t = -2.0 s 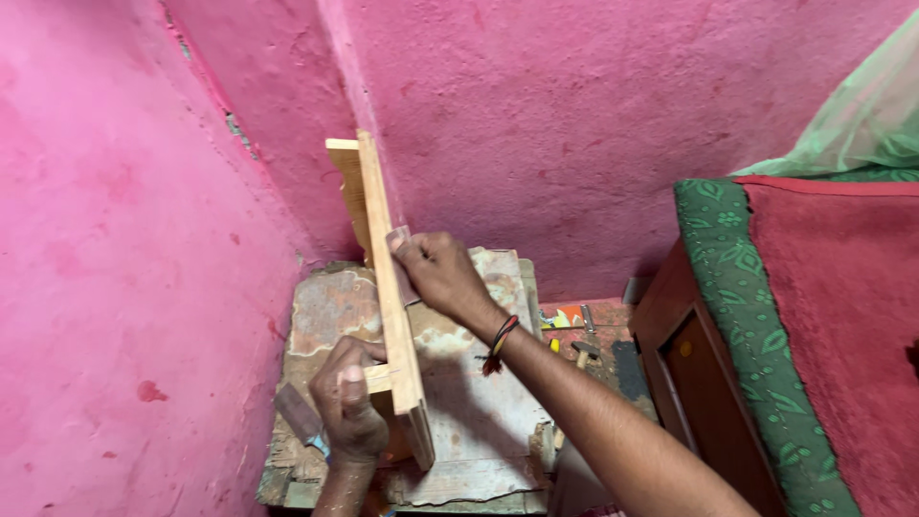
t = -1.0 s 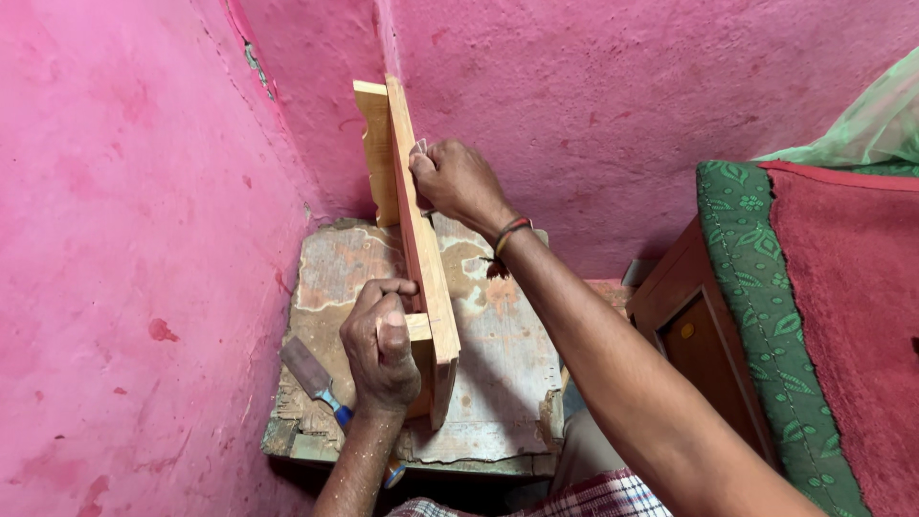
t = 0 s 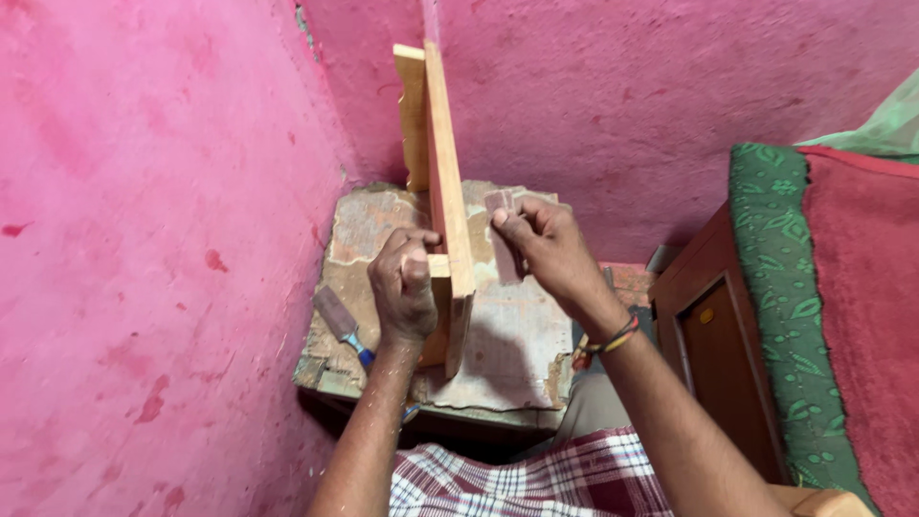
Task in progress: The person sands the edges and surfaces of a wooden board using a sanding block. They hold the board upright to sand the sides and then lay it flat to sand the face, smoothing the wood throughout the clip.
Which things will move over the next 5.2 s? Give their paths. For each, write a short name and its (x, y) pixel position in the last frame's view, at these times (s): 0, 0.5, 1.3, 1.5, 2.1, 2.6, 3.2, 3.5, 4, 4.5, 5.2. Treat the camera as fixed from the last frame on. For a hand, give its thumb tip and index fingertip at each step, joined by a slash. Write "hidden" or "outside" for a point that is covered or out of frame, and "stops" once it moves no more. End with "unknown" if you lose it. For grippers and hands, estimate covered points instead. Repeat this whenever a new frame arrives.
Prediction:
small brown sanding block: (504, 237) (686, 153) (489, 206) (488, 207) (482, 202) (484, 209) (475, 232) (462, 182) (462, 191) (463, 211) (462, 210)
left hand: (416, 261)/(428, 263) (420, 265)/(430, 267) (379, 247)/(420, 247) (149, 252)/(220, 220) (282, 223)/(334, 208) (416, 179)/(419, 189) (440, 202)/(438, 190) (448, 203)/(440, 179) (448, 204)/(440, 182) (453, 205)/(439, 183) (439, 181)/(434, 151)
right hand: (499, 211)/(502, 239) (701, 133)/(685, 136) (446, 230)/(468, 182) (447, 233)/(465, 185) (441, 230)/(460, 180) (446, 220)/(464, 181) (474, 231)/(474, 225) (464, 178)/(468, 185) (463, 184)/(469, 194) (466, 206)/(471, 217) (464, 205)/(467, 213)

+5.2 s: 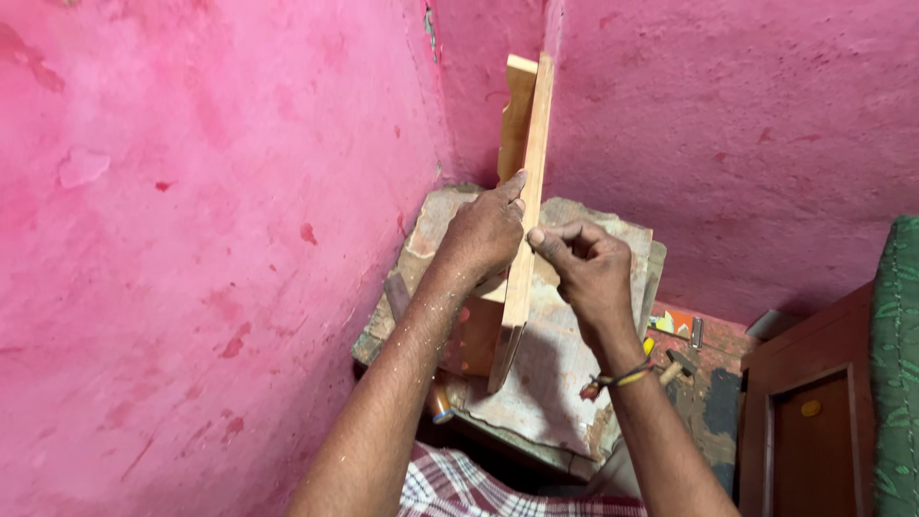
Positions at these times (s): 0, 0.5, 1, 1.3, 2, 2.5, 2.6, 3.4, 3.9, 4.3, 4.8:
wooden shelf board with two brackets: (528, 213) (521, 214) (521, 217) (515, 217) (519, 210) (518, 211) (516, 212) (517, 209) (508, 213) (510, 229) (502, 272)
small brown sanding block: (534, 238) (537, 184) (534, 209) (528, 216) (531, 219) (533, 177) (534, 152) (535, 148) (527, 127) (534, 122) (533, 164)
left hand: (519, 205)/(522, 174) (517, 156)/(522, 137) (514, 160)/(523, 142) (509, 136)/(518, 128) (480, 100)/(520, 121) (474, 92)/(515, 119) (471, 89)/(516, 119) (488, 87)/(516, 117) (486, 99)/(511, 122) (526, 198)/(507, 149) (518, 242)/(487, 193)
right hand: (537, 235)/(539, 243) (540, 179)/(542, 183) (533, 204)/(533, 208) (529, 215)/(528, 223) (532, 221)/(532, 229) (535, 172)/(533, 178) (536, 150)/(536, 158) (538, 143)/(537, 153) (532, 125)/(533, 134) (535, 114)/(536, 123) (535, 158)/(536, 166)

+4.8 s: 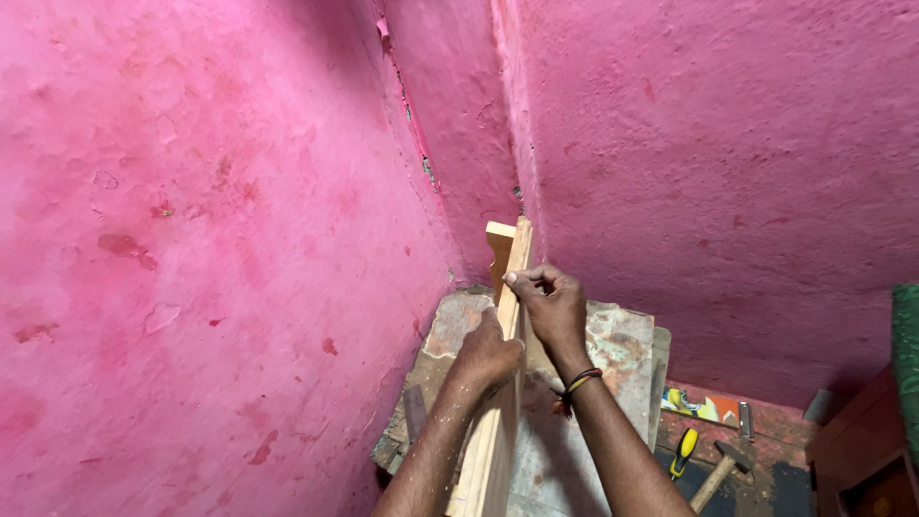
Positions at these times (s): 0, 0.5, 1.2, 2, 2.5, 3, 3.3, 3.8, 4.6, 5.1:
wooden shelf board with two brackets: (504, 373) (508, 352) (506, 335) (506, 333) (508, 332) (505, 334) (504, 335) (506, 334) (506, 351) (504, 346)
small brown sanding block: (511, 280) (535, 244) (525, 281) (521, 283) (517, 294) (519, 279) (517, 294) (521, 274) (521, 274) (517, 298)
left hand: (513, 346)/(485, 304) (523, 314)/(499, 256) (484, 258)/(497, 253) (480, 264)/(496, 260) (478, 263)/(495, 258) (477, 262)/(494, 257) (477, 261)/(494, 257) (481, 263)/(496, 259) (491, 261)/(502, 257) (482, 261)/(497, 255)
right hand: (512, 276)/(515, 281) (535, 243)/(537, 242) (521, 261)/(523, 264) (518, 263)/(517, 268) (514, 276)/(512, 277) (514, 261)/(512, 261) (518, 276)/(516, 276) (517, 255)/(517, 255) (518, 255)/(519, 255) (514, 271)/(515, 272)

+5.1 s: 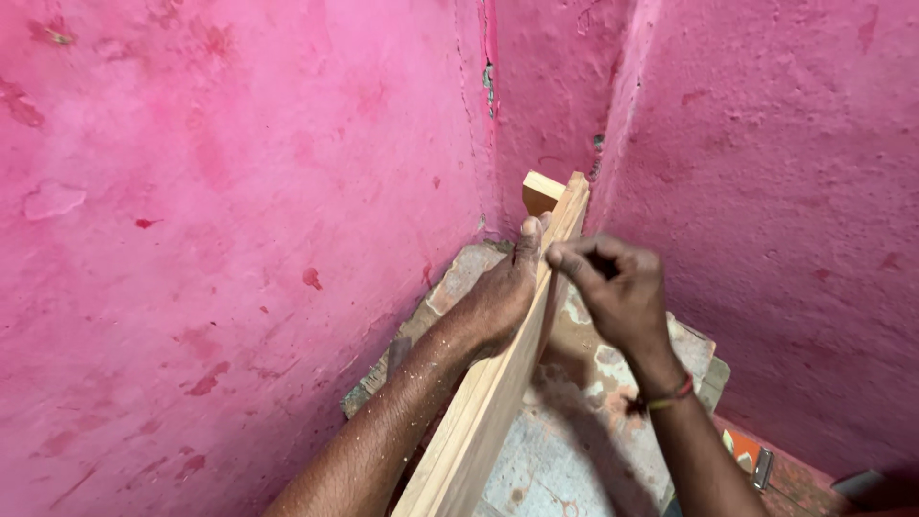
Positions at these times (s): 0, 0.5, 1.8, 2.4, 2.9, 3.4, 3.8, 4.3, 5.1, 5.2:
small brown sanding block: (553, 283) (560, 266) (558, 269) (561, 255) (558, 266) (550, 283) (575, 263) (560, 255) (569, 231) (561, 263)
left hand: (530, 226)/(544, 218) (526, 228)/(542, 220) (525, 229)/(538, 220) (525, 230)/(538, 223) (526, 231)/(539, 221) (521, 225)/(534, 238) (530, 230)/(538, 228) stops
right hand: (562, 247)/(562, 249) (564, 242)/(562, 244) (565, 235)/(563, 236) (563, 226)/(563, 228) (562, 231)/(569, 230) (568, 253)/(563, 240) (584, 242)/(580, 260) (565, 233)/(564, 274) (574, 204)/(570, 239) (566, 231)/(568, 270)

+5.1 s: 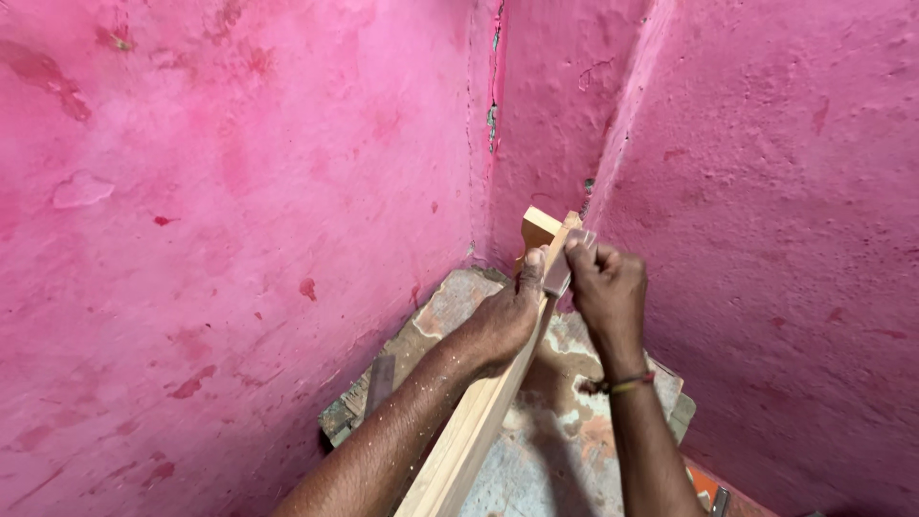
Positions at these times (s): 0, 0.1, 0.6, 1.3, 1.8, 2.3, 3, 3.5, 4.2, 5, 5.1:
wooden shelf board with two brackets: (514, 371) (514, 372) (515, 368) (514, 365) (513, 365) (512, 365) (513, 366) (519, 360) (514, 344) (506, 352) (507, 353)
small brown sanding block: (567, 264) (558, 293) (560, 283) (567, 255) (580, 235) (574, 243) (581, 229) (626, 216) (578, 246) (556, 269) (568, 251)
left hand: (537, 256)/(536, 264) (536, 256)/(537, 257) (539, 258)/(536, 254) (533, 257)/(536, 250) (534, 260)/(535, 251) (536, 262)/(535, 251) (534, 261)/(536, 253) (538, 272)/(531, 248) (542, 282)/(529, 239) (527, 253)/(526, 245) (527, 256)/(525, 248)
right hand: (574, 239)/(567, 272) (566, 264)/(564, 301) (566, 265)/(560, 297) (578, 235)/(569, 266) (587, 211)/(580, 242) (585, 219)/(585, 248) (587, 209)/(582, 235) (633, 198)/(620, 215) (589, 223)/(592, 214) (576, 234)/(579, 229) (583, 220)/(584, 217)

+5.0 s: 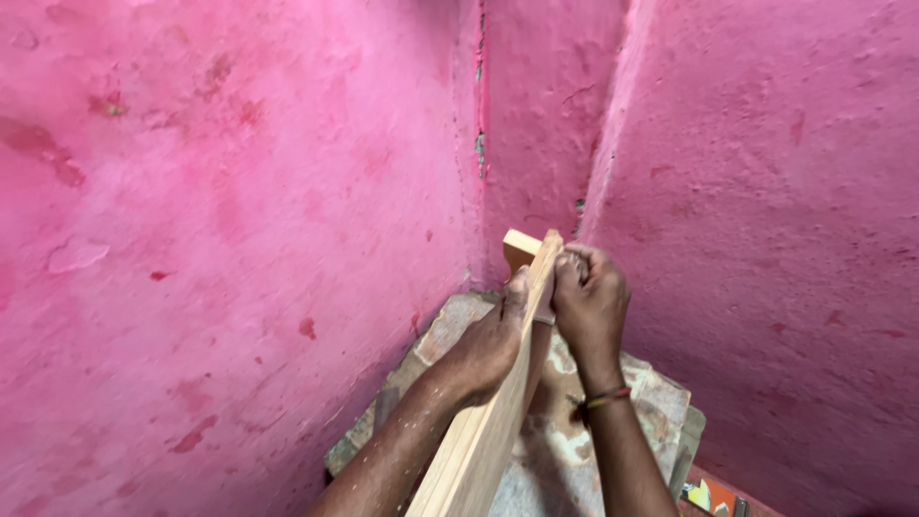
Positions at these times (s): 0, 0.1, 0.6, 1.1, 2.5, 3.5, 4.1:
small brown sanding block: (550, 293) (560, 274) (564, 263) (557, 272) (553, 284) (559, 271) (538, 331)
right hand: (566, 258)/(568, 252) (571, 243)/(572, 239) (578, 233)/(580, 225) (570, 237)/(575, 228) (567, 252)/(569, 247) (574, 240)/(577, 236) (554, 299)/(555, 289)

